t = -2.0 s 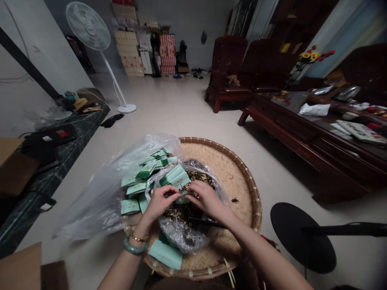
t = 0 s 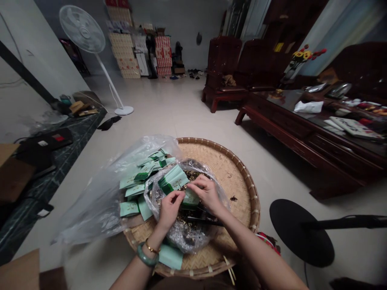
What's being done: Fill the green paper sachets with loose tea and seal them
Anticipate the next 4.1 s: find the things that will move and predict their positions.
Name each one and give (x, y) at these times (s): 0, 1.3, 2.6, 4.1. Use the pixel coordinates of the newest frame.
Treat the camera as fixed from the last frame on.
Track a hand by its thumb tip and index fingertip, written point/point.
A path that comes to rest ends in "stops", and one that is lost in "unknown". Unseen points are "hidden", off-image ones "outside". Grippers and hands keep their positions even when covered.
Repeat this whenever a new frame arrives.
green paper sachet: (190, 198) (177, 192) (190, 205) (195, 211)
black handheld heat sealer: (204, 219) (201, 213) (211, 186) (210, 190)
left hand: (185, 194)/(186, 196) (187, 195)/(185, 191) (195, 201)/(195, 203) (202, 217)/(200, 215)
right hand: (188, 183)/(187, 187) (197, 211)/(194, 197) (207, 199)/(207, 181) (204, 209)/(204, 195)

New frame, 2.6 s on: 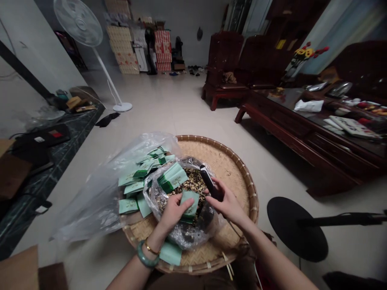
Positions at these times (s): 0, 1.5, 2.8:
black handheld heat sealer: (211, 184) (210, 188) (210, 202)
left hand: (195, 199)/(195, 201) (202, 215)/(200, 213) (201, 208)/(199, 209)
right hand: (206, 197)/(207, 179) (204, 207)/(204, 193) (212, 215)/(205, 192)

